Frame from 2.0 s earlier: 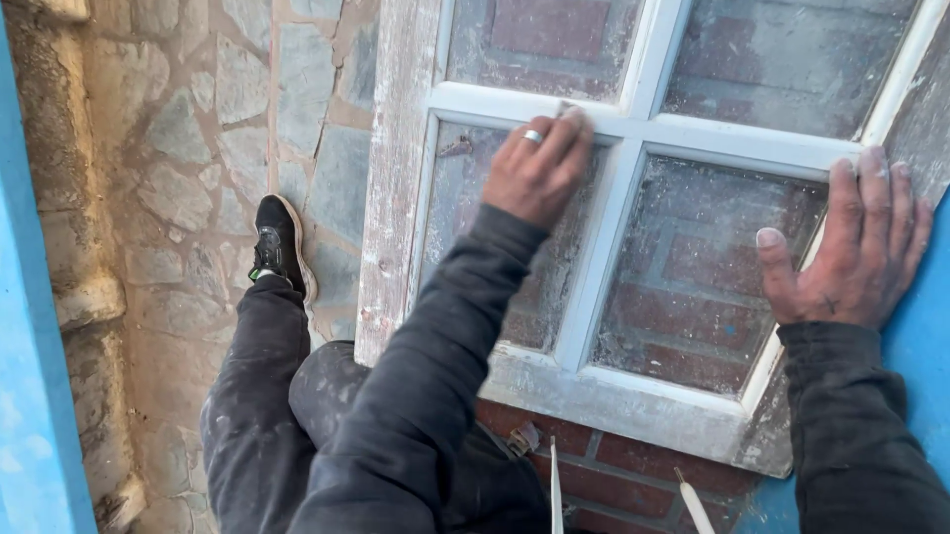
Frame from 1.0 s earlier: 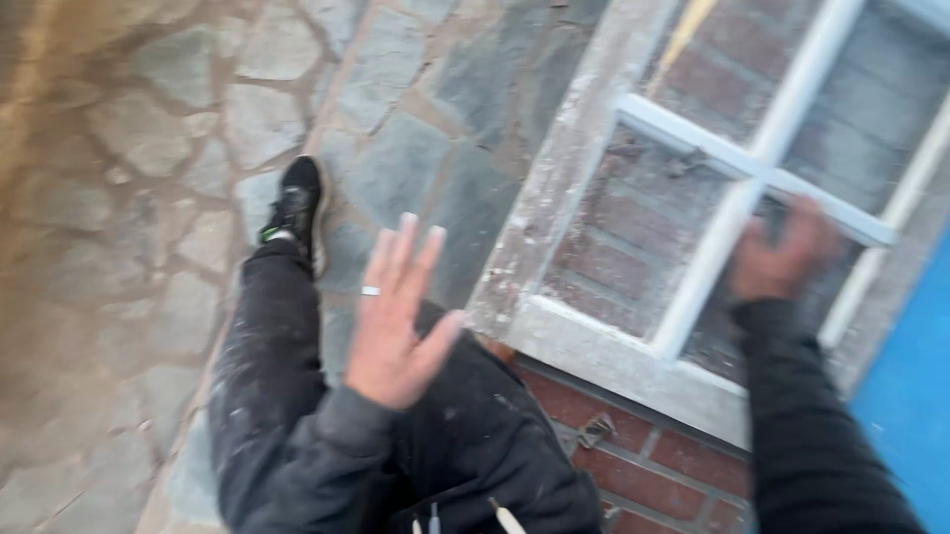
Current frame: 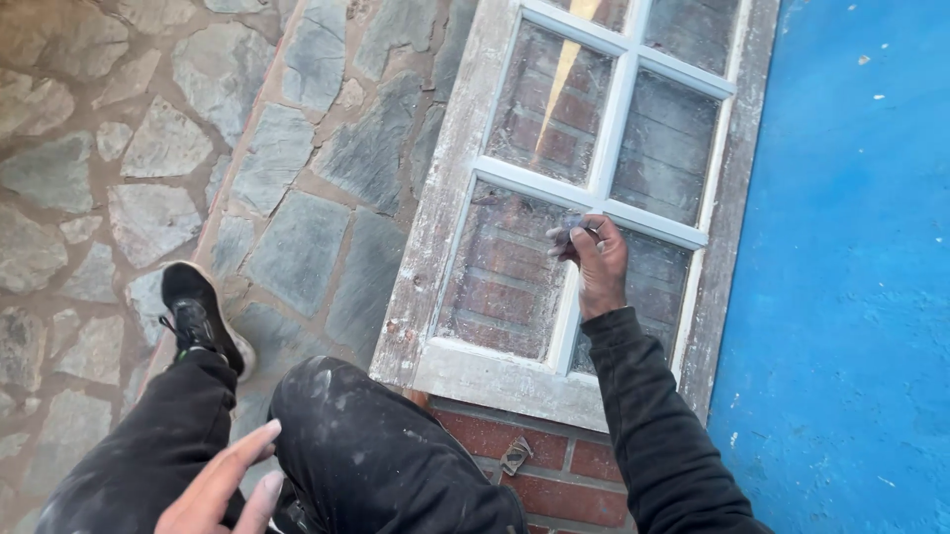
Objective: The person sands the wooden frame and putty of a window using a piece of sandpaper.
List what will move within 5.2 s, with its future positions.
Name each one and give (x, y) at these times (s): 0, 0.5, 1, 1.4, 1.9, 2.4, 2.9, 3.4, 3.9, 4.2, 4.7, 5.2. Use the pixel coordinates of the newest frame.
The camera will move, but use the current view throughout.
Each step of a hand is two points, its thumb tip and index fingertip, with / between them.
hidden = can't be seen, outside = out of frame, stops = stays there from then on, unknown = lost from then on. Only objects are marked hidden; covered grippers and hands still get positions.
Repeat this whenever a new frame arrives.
small folded piece of sandpaper: (567, 237) (553, 198) (555, 195) (559, 190) (553, 192) (549, 192) (524, 179) (543, 195) (474, 168) (466, 160) (477, 172) (446, 156)
left hand: (281, 472)/(274, 427) (339, 285)/(345, 252) (337, 273)/(334, 242) (337, 267)/(336, 239) (347, 260)/(346, 235) (350, 257)/(350, 234) (354, 251)/(352, 233) (343, 240)/(345, 223) (325, 233)/(331, 221) (314, 217)/(320, 206) (308, 218)/(316, 210) (309, 199)/(318, 195)
right hand: (577, 229)/(574, 225) (569, 200)/(573, 195) (561, 208)/(573, 190) (565, 211)/(577, 193) (569, 210)/(574, 190) (558, 210)/(562, 196) (548, 209)/(548, 191) (553, 211)/(552, 193) (512, 198)/(509, 180) (505, 188)/(504, 175) (494, 193)/(488, 172) (480, 177)/(475, 160)

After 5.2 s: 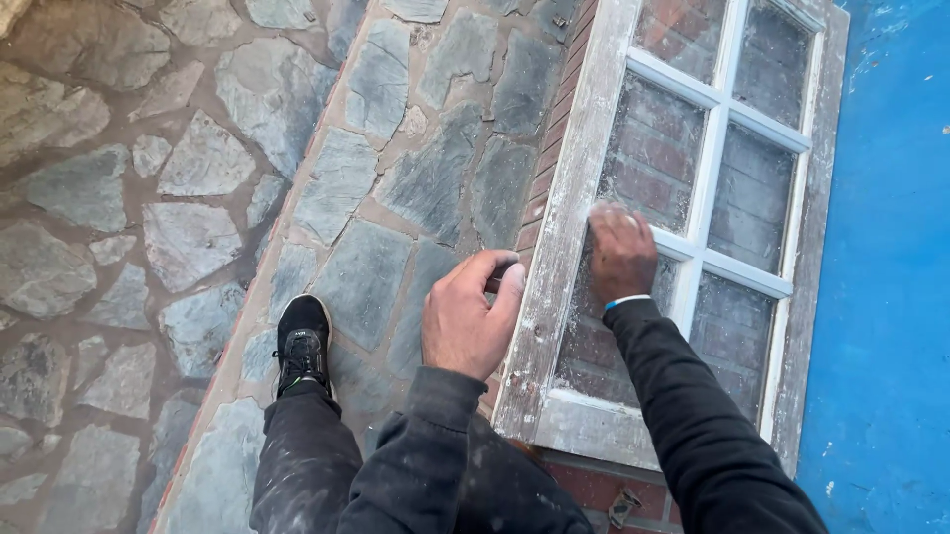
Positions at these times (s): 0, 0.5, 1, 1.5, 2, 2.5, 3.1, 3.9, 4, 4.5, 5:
small folded piece of sandpaper: (598, 212) (598, 214) (599, 209) (612, 196) (607, 206) (604, 198) (598, 208) (598, 205) (609, 212) (601, 214) (623, 221)
left hand: (518, 267)/(511, 258) (520, 270)/(514, 261) (522, 272)/(516, 263) (525, 270)/(517, 260) (533, 272)/(526, 261) (536, 272)/(527, 259) (536, 280)/(527, 265) (537, 274)/(528, 261) (538, 274)/(528, 260) (535, 273)/(526, 260) (528, 269)/(519, 255)
right hand: (602, 227)/(597, 209) (595, 224)/(597, 212) (599, 223)/(600, 212) (602, 206)/(611, 194) (598, 217)/(604, 212) (597, 211)/(606, 203) (595, 213)/(604, 202) (596, 215)/(604, 206) (601, 214)/(608, 205) (600, 223)/(605, 213) (616, 221)/(621, 212)

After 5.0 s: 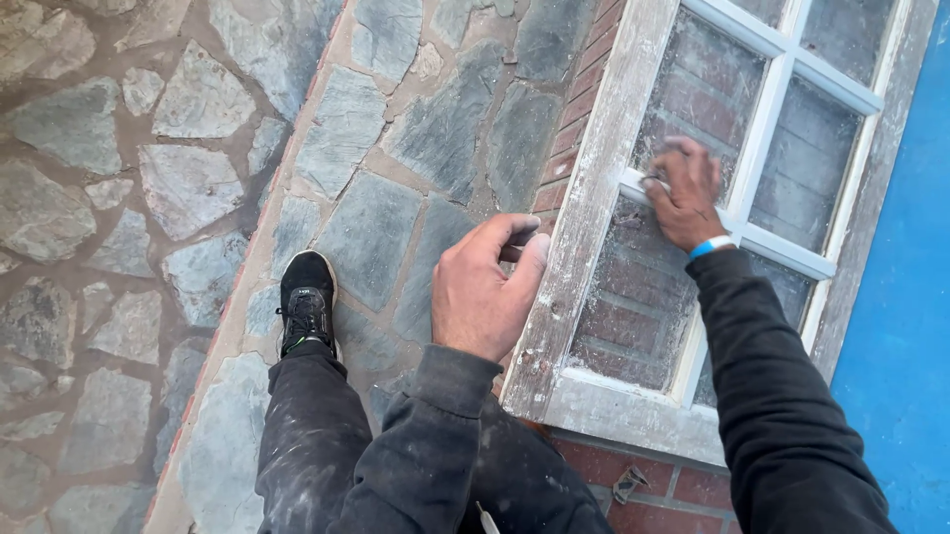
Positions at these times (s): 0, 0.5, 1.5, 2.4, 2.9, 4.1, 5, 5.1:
small folded piece of sandpaper: (653, 181) (652, 177) (664, 186) (652, 168) (656, 177) (653, 174) (681, 183) (724, 215)
left hand: (547, 245)/(537, 226) (544, 248)/(535, 228) (552, 241)/(545, 226) (530, 228)/(527, 217) (532, 233)/(528, 224) (520, 233)/(516, 224) (519, 226)/(518, 218) (515, 222)/(514, 213)
right hand: (645, 181)/(652, 171) (642, 184)/(649, 173) (648, 189)/(658, 181) (653, 174)/(666, 174) (649, 186)/(663, 181) (662, 187)/(679, 180) (671, 191)/(687, 190) (706, 203)/(729, 201)

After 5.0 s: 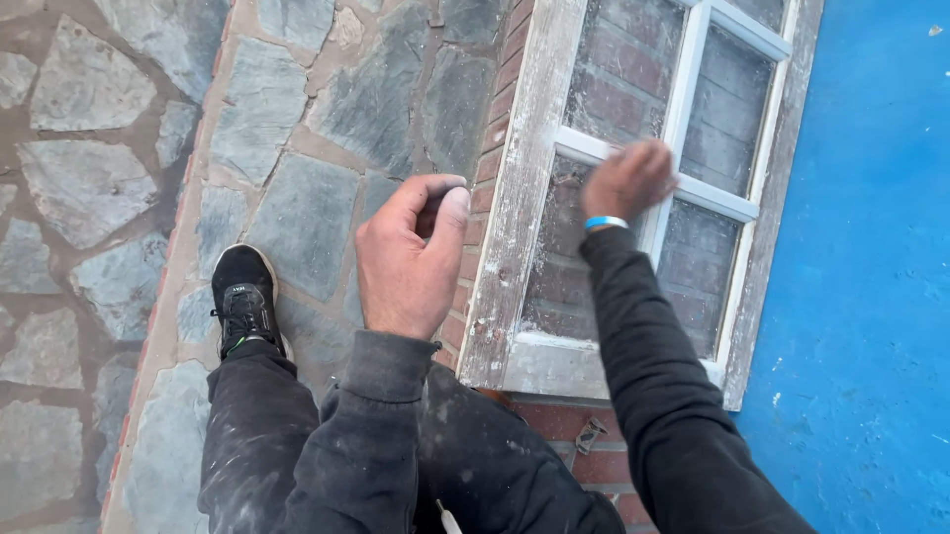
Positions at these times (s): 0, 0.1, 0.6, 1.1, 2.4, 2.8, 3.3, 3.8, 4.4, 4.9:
small folded piece of sandpaper: (623, 151) (665, 180) (617, 140) (586, 145) (608, 143) (602, 149) (580, 251) (639, 357) (558, 321) (535, 265)
left hand: (462, 199)/(461, 191) (457, 195)/(456, 187) (458, 195)/(456, 186) (466, 197)/(463, 189) (433, 193)/(433, 184) (441, 193)/(442, 187) (521, 278)/(508, 247) (638, 375)/(648, 366) (554, 326)/(546, 316) (540, 267)/(530, 261)
right hand: (615, 160)/(629, 158) (648, 169)/(669, 166) (618, 153)/(634, 141) (607, 151)/(616, 146) (606, 157)/(625, 149) (607, 156)/(620, 150) (572, 255)/(577, 242) (655, 322)/(622, 291) (757, 201)/(782, 163) (758, 200)/(782, 169)

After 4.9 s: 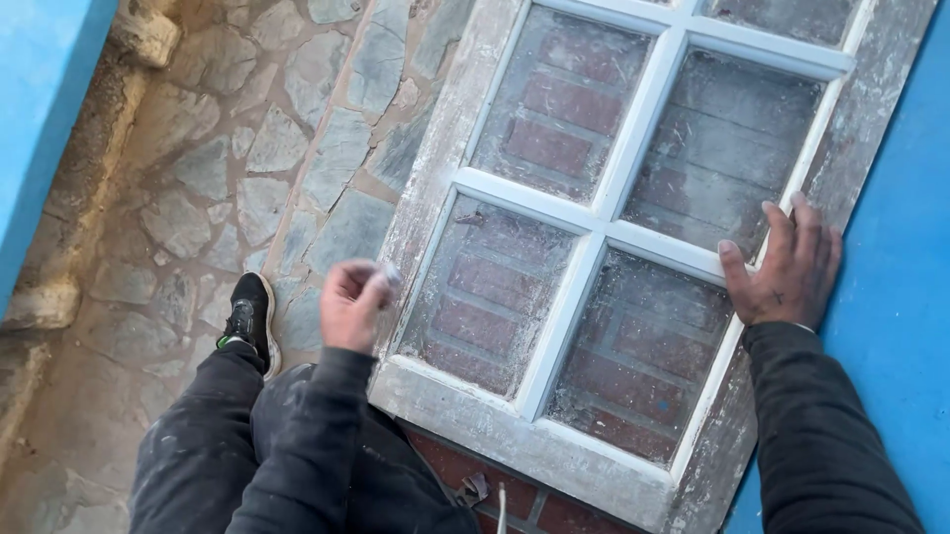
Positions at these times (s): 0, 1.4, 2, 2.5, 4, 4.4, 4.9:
small folded piece of sandpaper: (386, 276) (483, 194) (487, 181) (531, 201) (547, 207) (545, 203) (471, 174)
left hand: (389, 279)/(381, 272) (490, 201)/(490, 197) (475, 199)/(483, 179) (511, 212)/(517, 190) (521, 218)/(526, 195) (542, 222)/(543, 203) (471, 189)/(470, 176)
right hand: (720, 245)/(770, 206) (720, 245)/(766, 213) (724, 248)/(766, 214) stops

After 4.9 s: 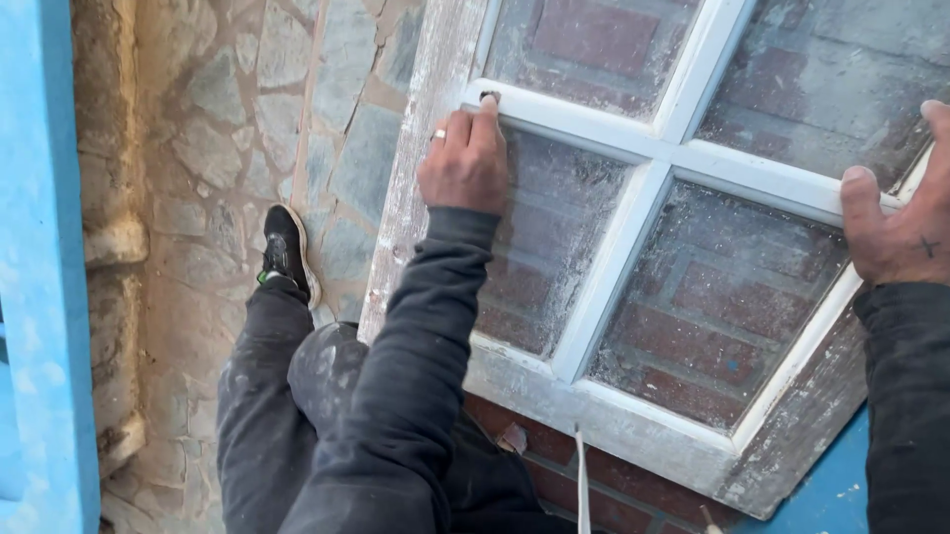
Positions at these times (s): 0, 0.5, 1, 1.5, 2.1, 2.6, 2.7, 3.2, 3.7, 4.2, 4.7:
small folded piece of sandpaper: (488, 98) (555, 128) (490, 101) (594, 125) (510, 103) (592, 117) (633, 137) (494, 103) (577, 120) (620, 136) (472, 99)
left hand: (490, 118)/(488, 100) (553, 155)/(556, 129) (490, 124)/(487, 103) (586, 152)/(594, 118) (519, 141)/(523, 113) (579, 148)/(590, 108) (607, 163)/(628, 132) (505, 134)/(511, 107) (569, 154)/(581, 118) (580, 154)/(597, 125) (495, 131)/(471, 96)
right hand: (861, 180)/(929, 130) (853, 181)/(922, 130) (866, 188)/(934, 137) (871, 198)/(922, 149) (872, 195)/(922, 146) (871, 199)/(919, 146) (867, 196)/(920, 142) (872, 200)/(925, 148) (880, 197)/(925, 145) (873, 193)/(927, 139) (854, 187)/(860, 168)

